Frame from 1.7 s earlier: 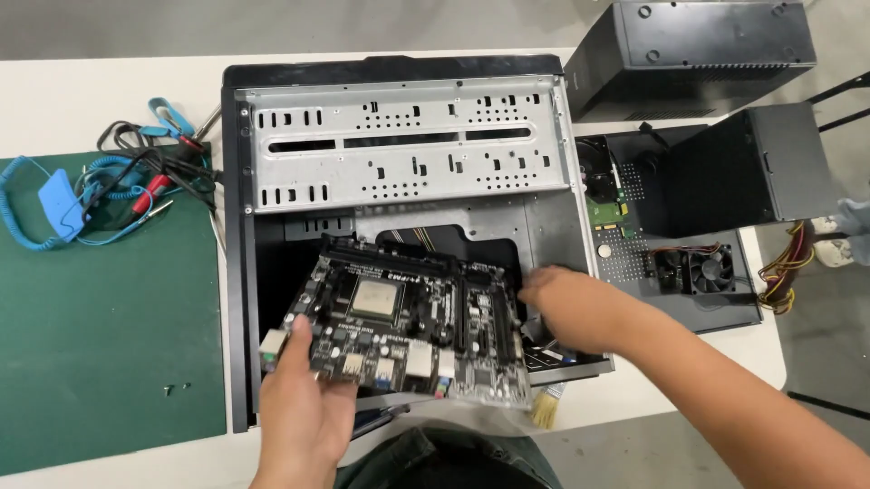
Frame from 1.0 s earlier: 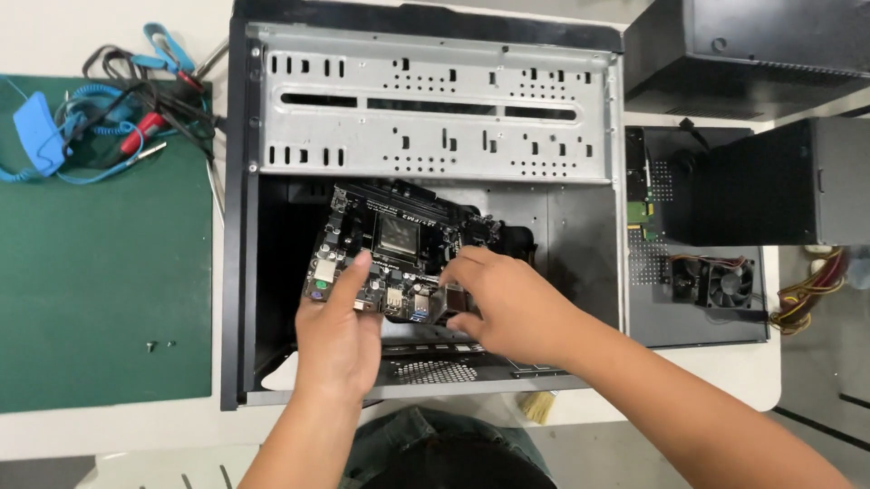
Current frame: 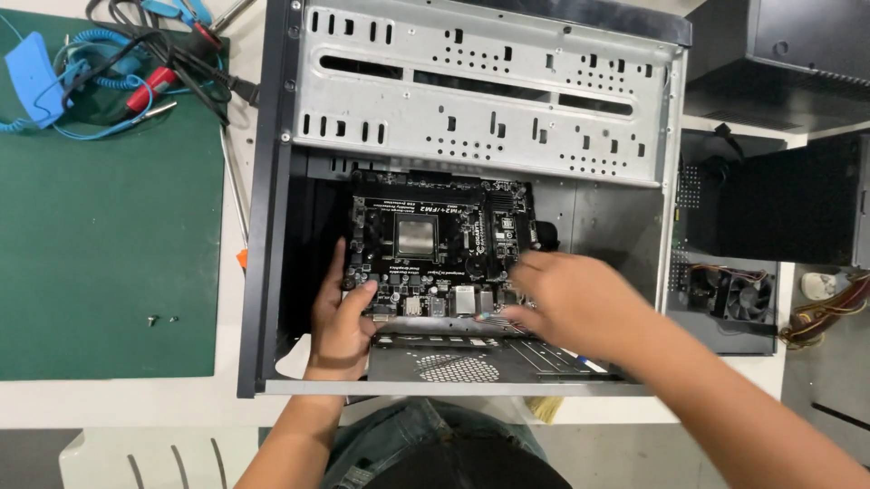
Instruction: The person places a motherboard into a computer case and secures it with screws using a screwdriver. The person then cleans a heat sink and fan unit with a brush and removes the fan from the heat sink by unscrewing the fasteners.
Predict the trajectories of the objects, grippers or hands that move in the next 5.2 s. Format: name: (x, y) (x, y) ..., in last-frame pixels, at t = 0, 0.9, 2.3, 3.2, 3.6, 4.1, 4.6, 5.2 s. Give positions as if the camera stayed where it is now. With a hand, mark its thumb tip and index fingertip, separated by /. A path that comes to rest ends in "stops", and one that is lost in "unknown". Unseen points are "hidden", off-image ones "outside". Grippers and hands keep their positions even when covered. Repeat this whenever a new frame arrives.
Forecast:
black motherboard: (438, 251) (432, 248) (470, 268) stops
bundle of thin colored case wires: hidden (567, 270) (588, 261) (588, 261) (578, 266) (628, 233) (610, 212) (610, 212)
left hand: (368, 282)/(336, 242) (364, 295)/(329, 247) (399, 321)/(386, 286) (398, 323)/(378, 284) (397, 318)/(381, 274) (399, 320)/(385, 273) (401, 322)/(386, 276) (399, 328)/(377, 278)
right hand: (516, 317)/(523, 300) (560, 343)/(552, 319) (539, 239)/(517, 193) (561, 230)/(506, 189) (576, 326)/(576, 330) (580, 268)/(583, 250) (565, 224)/(505, 187) (557, 222)/(498, 197)

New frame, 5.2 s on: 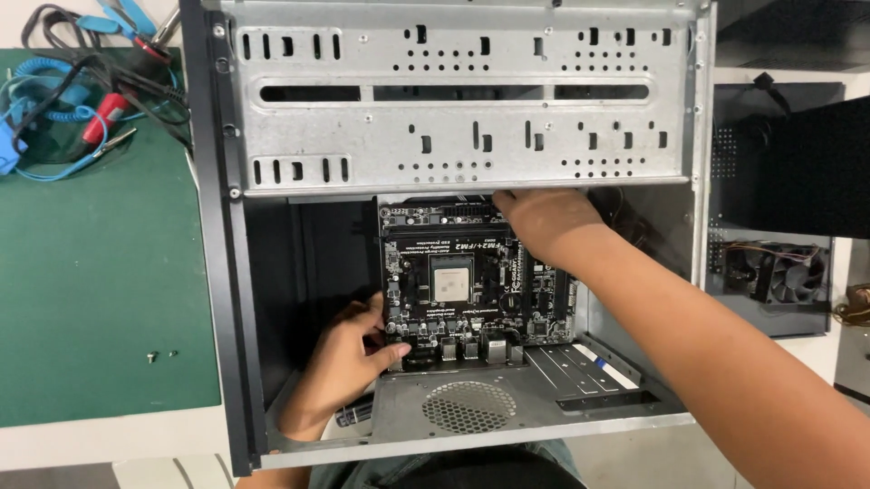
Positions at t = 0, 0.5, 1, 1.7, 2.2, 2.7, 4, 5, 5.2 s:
bundle of thin colored case wires: (625, 224) (616, 235) (608, 244) (594, 272) stops
left hand: (405, 350)/(377, 296) (406, 345)/(383, 302) (415, 268)/(379, 207) (408, 263)/(377, 229) (389, 231)/(381, 226) (380, 230)/(376, 225) (344, 424)/(332, 409) (190, 334)/(183, 321) (191, 319)/(189, 304)
right hand: (566, 226)/(498, 198) (563, 219)/(502, 206) (606, 290)/(605, 299) (481, 248)/(459, 213) (486, 245)/(455, 217) (494, 241)/(451, 214) outside unknown

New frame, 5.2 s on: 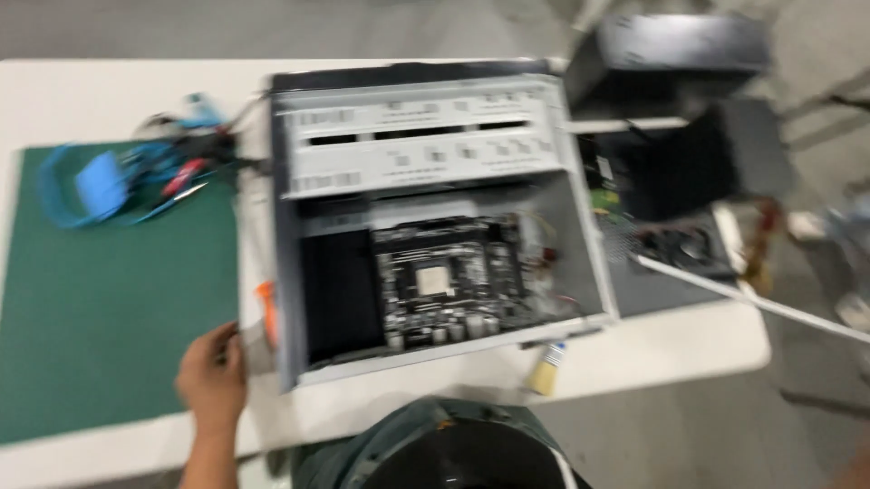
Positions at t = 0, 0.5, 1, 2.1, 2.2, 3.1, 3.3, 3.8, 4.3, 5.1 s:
screwdriver with clear and black handle: hidden (777, 324) (729, 320) hidden hidden (712, 303) (675, 273) (628, 244) (444, 196) (384, 203)
small metal screw: hidden hidden (634, 276) (467, 268) (451, 296) (439, 309) (424, 294) (390, 283) (365, 249) (351, 251)

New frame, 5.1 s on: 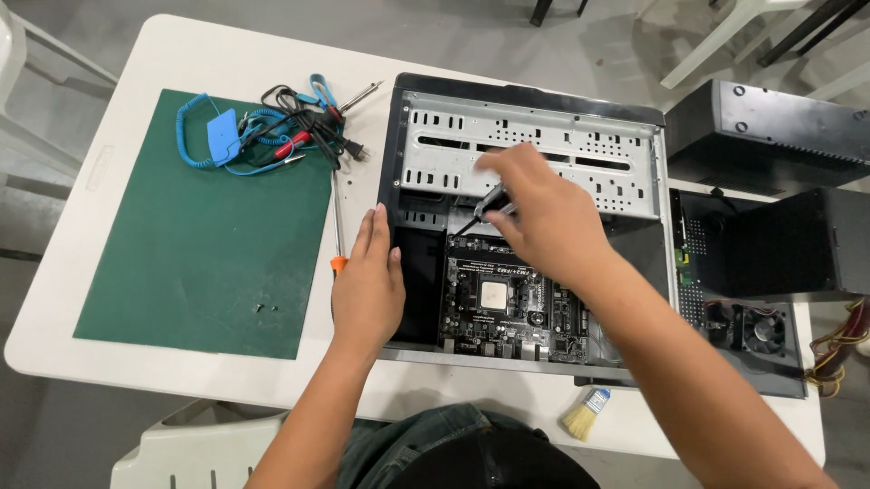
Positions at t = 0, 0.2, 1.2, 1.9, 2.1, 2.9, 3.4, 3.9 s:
screwdriver with clear and black handle: (492, 204) (487, 216) hidden (472, 221) (472, 218) (476, 207) (513, 222) outside
small metal screw: (453, 239) (454, 241) hidden (470, 241) (468, 241) (465, 240) (476, 247) hidden
left hand: (392, 253)/(381, 209) (393, 251)/(381, 207) outside (393, 264)/(381, 213) (392, 264)/(380, 213) (392, 261)/(380, 211) (395, 261)/(384, 214) (368, 254)/(354, 206)
right hand: (492, 220)/(482, 172) (492, 198)/(504, 176) (457, 183)/(478, 168) (475, 186)/(482, 172) (482, 194)/(473, 172) (486, 197)/(479, 160) (521, 220)/(529, 187) outside

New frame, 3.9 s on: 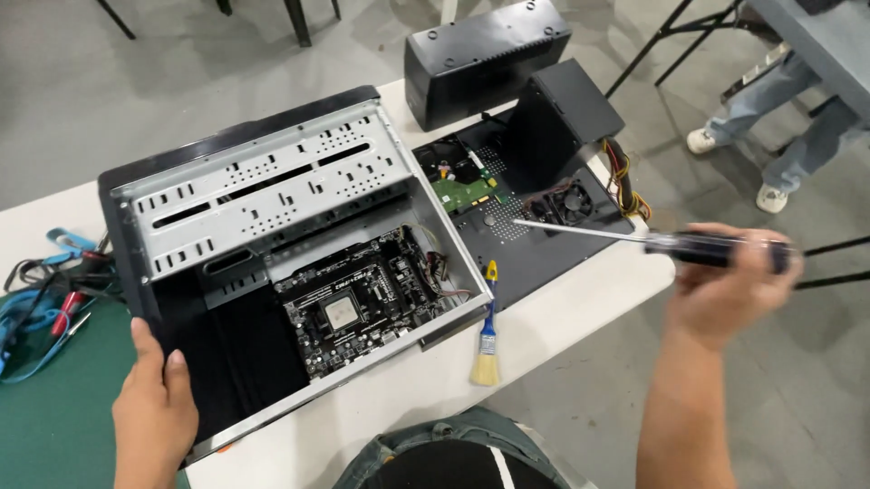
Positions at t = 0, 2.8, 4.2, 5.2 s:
screwdriver with clear and black handle: (663, 243) (520, 295) (469, 287) (478, 297)
small metal screw: hidden (356, 353) (413, 296) (420, 304)
left hand: (174, 359)/(136, 323) (350, 356)/(346, 379) (333, 342)/(331, 348) (331, 337)/(332, 347)
right hand: (744, 236)/(735, 242) (537, 252)/(557, 271) (479, 288)/(491, 250) (492, 309)/(504, 268)

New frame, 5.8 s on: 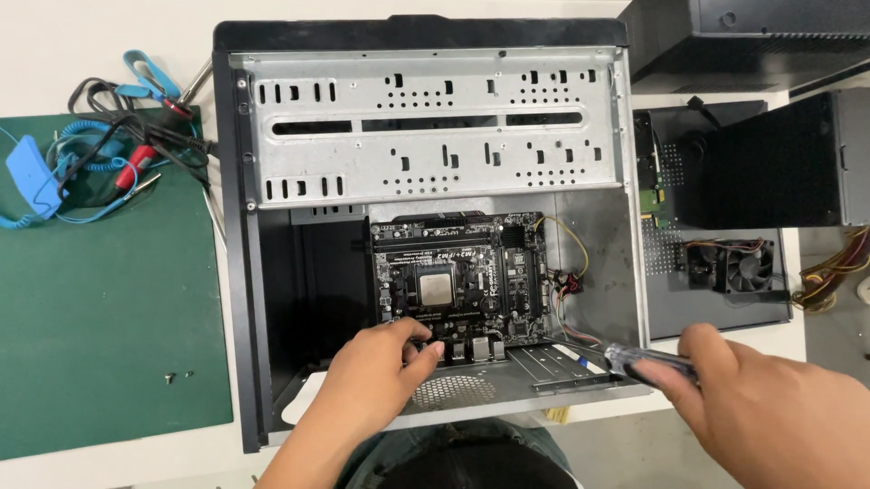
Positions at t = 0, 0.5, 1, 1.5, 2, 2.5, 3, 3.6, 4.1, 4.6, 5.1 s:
screwdriver with clear and black handle: (624, 360) (625, 358) (626, 364) (621, 364) (622, 351) (628, 362) (633, 384) outside (800, 366) (847, 436) (843, 448)
small metal screw: hidden hidden hidden hidden hidden hidden hidden hidden (699, 310) (565, 340) (524, 402)
left hand: (439, 347)/(427, 342) (440, 347)/(428, 342) (438, 347)/(426, 343) (440, 349)/(429, 345) (440, 349)/(428, 343) (441, 349)/(431, 352) (442, 352)/(433, 352) (437, 352)/(433, 355) (441, 350)/(441, 337) (575, 413)/(596, 345) outside/(545, 467)
right hand: (652, 392)/(705, 368) (682, 396)/(685, 355) (647, 395)/(676, 343) (657, 395)/(667, 366) (650, 369)/(705, 361) (663, 395)/(673, 359) (655, 408)/(657, 369) outside (854, 374)/outside outside outside

